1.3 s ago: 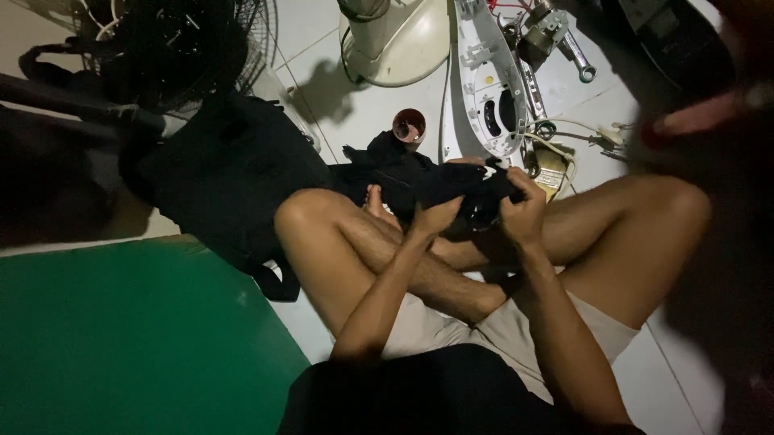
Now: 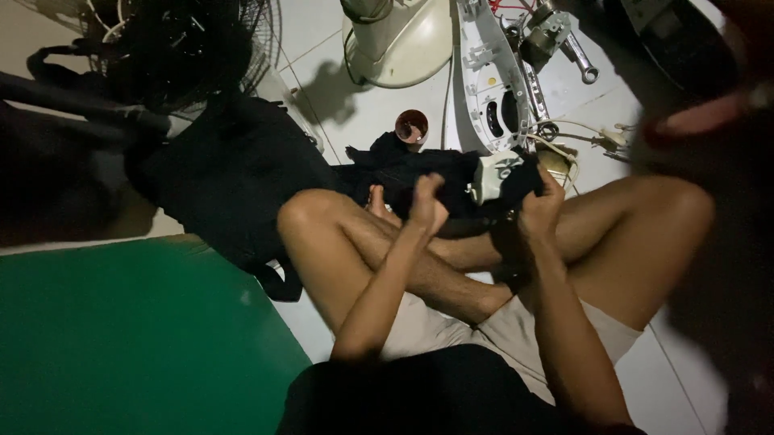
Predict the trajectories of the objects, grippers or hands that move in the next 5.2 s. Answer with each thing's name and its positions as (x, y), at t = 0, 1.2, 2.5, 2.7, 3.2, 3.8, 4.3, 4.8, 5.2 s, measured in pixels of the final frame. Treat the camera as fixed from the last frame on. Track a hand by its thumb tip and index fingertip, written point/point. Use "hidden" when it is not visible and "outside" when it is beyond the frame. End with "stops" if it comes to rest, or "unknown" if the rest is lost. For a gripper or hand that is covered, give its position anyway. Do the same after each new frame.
black cloth: (453, 181) (444, 176) (441, 171) stops
small white plastic gear housing: (493, 175) (484, 179) (483, 174) (481, 173) (478, 169) stops
thin cotton swab: hidden (545, 175) (503, 173) (509, 169) (504, 170) (500, 175) (498, 174) (497, 179) (512, 173)
left hand: (436, 172)/(434, 178) (459, 177)/(438, 188) (462, 178)/(438, 188) (461, 174)/(441, 183) (460, 179)/(447, 182) (474, 190)/(468, 169) (470, 188)/(464, 168) (470, 194)/(463, 173) (465, 188)/(459, 172)
right hand: (521, 173)/(521, 174) (564, 156)/(546, 158) (501, 177)/(507, 169) (511, 174)/(514, 164) (508, 182)/(515, 175) (497, 177)/(502, 172) (493, 179)/(500, 174) (492, 179)/(501, 179) (506, 176)/(510, 181)

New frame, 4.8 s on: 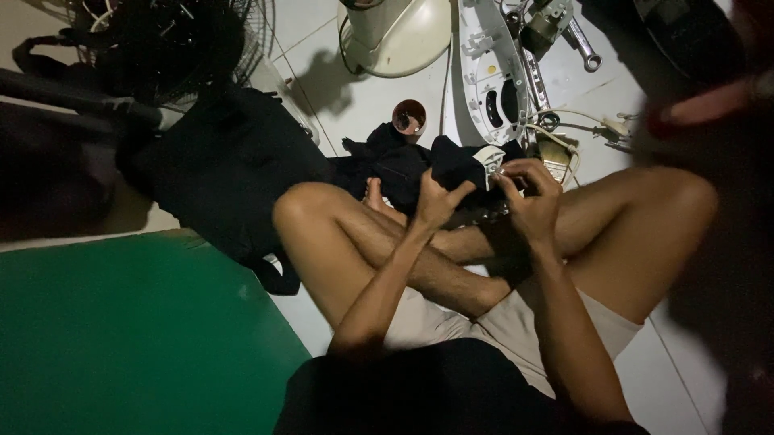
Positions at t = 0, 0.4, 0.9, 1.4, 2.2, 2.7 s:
thin cotton swab: (498, 172) (514, 165) (499, 165) (498, 167) stops
left hand: (471, 187)/(465, 166) (466, 181)/(460, 165) (453, 185)/(446, 164) (460, 183)/(457, 167) (463, 171)/(445, 191) (464, 173)/(451, 192)

